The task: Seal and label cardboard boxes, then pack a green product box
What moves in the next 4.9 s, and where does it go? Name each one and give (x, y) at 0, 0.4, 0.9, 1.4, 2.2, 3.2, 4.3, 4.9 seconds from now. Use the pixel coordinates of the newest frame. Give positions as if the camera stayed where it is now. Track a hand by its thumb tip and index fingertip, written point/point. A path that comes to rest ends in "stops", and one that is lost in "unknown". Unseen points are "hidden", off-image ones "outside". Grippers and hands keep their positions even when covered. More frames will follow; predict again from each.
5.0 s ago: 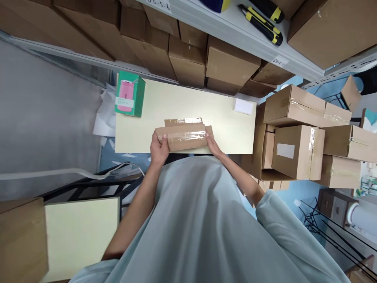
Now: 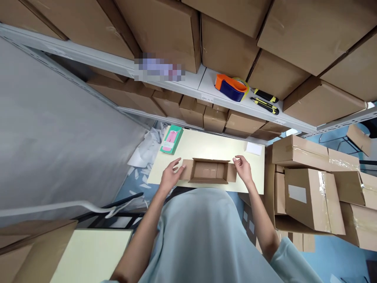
small cardboard shipping box: (210, 171) (210, 171) (197, 179) (86, 266) outside outside stops
crumpled paper ball: hidden hidden hidden hidden hidden (66, 250) outside outside
left hand: (184, 165)/(181, 159) (185, 170)/(182, 165) (165, 190)/(163, 183) outside outside outside outside outside
right hand: (234, 158)/(234, 158) (236, 169)/(239, 169) (221, 171)/(224, 174) (100, 236)/(124, 223) outside (27, 281)/(21, 277) outside outside

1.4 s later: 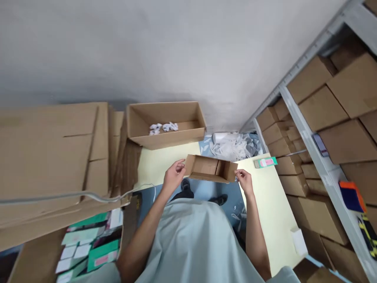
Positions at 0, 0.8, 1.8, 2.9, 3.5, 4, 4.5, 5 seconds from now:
small cardboard shipping box: (210, 168) (163, 155) (167, 154) stops
crumpled paper ball: hidden hidden (184, 143) (192, 119) (181, 154) (170, 161) stops
crumpled paper ball: hidden hidden (159, 128) (159, 128) (159, 128) (170, 127) (174, 123) (177, 151)
left hand: (185, 167)/(185, 160) (135, 161)/(131, 153) (150, 144)/(142, 135) (153, 144)/(144, 135) (152, 145)/(145, 138) stops
right hand: (235, 170)/(235, 174) (183, 145)/(189, 150) (182, 141)/(181, 137) (183, 118)/(187, 115) (176, 151)/(177, 146) (173, 131)/(175, 127) (175, 127)/(176, 122) (177, 155)/(178, 150)

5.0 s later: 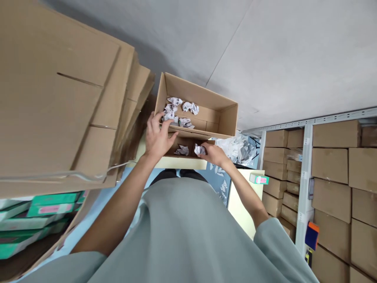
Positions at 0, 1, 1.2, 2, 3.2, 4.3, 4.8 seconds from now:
small cardboard shipping box: (187, 149) (187, 149) (187, 149) (184, 151) (239, 187) (253, 217) (252, 216)
crumpled paper ball: (182, 150) (182, 150) (182, 150) hidden (232, 184) (250, 212) (252, 209)
crumpled paper ball: (200, 150) (191, 148) (191, 148) hidden (241, 195) (251, 225) (250, 219)
crumpled paper ball: (194, 108) (197, 111) (198, 111) (174, 150) (233, 188) (248, 216) (249, 212)
left hand: (177, 135)/(173, 123) (173, 136)/(171, 124) (175, 136)/(173, 124) (154, 154)/(149, 143) (230, 180)/(229, 171) (259, 201)/(256, 196) (255, 186)/(257, 174)

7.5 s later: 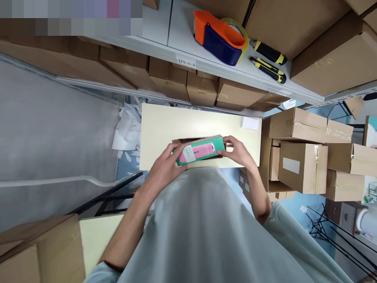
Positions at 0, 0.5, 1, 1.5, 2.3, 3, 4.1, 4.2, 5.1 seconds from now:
small cardboard shipping box: (199, 149) (199, 149) (199, 149) (202, 150) (120, 227) outside outside stops
green product box: (200, 150) (200, 148) (204, 149) (203, 147) (122, 219) outside outside stops
crumpled paper ball: hidden hidden hidden hidden (21, 278) (21, 278) hidden hidden outside
left hand: (184, 164)/(189, 145) (187, 155)/(195, 143) (190, 155)/(196, 146) (174, 151)/(173, 153) (80, 264)/(94, 251) outside outside outside outside
right hand: (216, 150)/(219, 141) (214, 153)/(212, 143) (216, 148)/(214, 147) (225, 150)/(227, 154) (150, 203)/(160, 200) outside/(74, 272) unknown

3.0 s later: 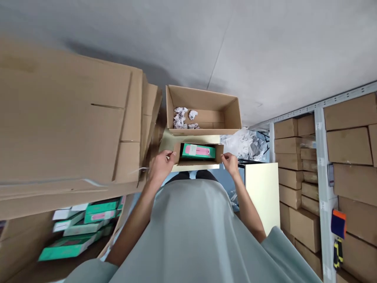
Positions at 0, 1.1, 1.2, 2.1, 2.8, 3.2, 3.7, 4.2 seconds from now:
crumpled paper ball: (193, 115) hidden hidden (211, 149) (204, 143) (204, 143) (206, 144) (207, 146)
crumpled paper ball: (193, 126) (193, 126) (193, 126) (193, 126) (190, 125) (195, 116) (204, 149) (200, 145)
left hand: (174, 152)/(173, 155) (171, 133)/(173, 125) (171, 133)/(173, 125) (173, 132)/(174, 124) (171, 135)/(174, 127) (172, 134)/(173, 125) (172, 135)/(168, 121) (173, 155)/(170, 149)

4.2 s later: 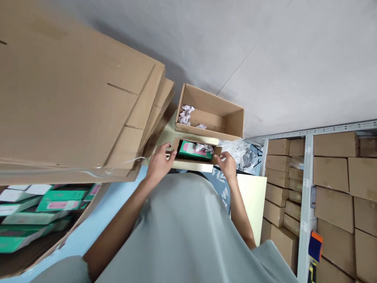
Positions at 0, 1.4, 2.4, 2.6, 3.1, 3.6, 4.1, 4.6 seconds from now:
small cardboard shipping box: (196, 152) (264, 225) (261, 216) (262, 216) (260, 216) (259, 215) (259, 215) (263, 217)
green product box: (194, 150) (257, 219) (256, 214) stops
crumpled paper ball: (209, 149) (266, 226) hidden hidden hidden hidden hidden hidden
crumpled paper ball: (200, 147) (264, 216) hidden hidden hidden hidden hidden hidden
left hand: (174, 151)/(172, 145) (260, 209)/(257, 206) (258, 216)/(257, 211) (259, 214)/(257, 210) (261, 213)/(257, 214) (258, 210)/(257, 214) (257, 208)/(254, 209) (263, 212)/(260, 213)
right hand: (214, 156)/(218, 155) (265, 246)/(258, 247) (254, 223)/(256, 221) (255, 224)/(258, 222) (259, 221)/(256, 220) (259, 222)/(256, 219) (259, 222)/(256, 221) (261, 226)/(259, 222)

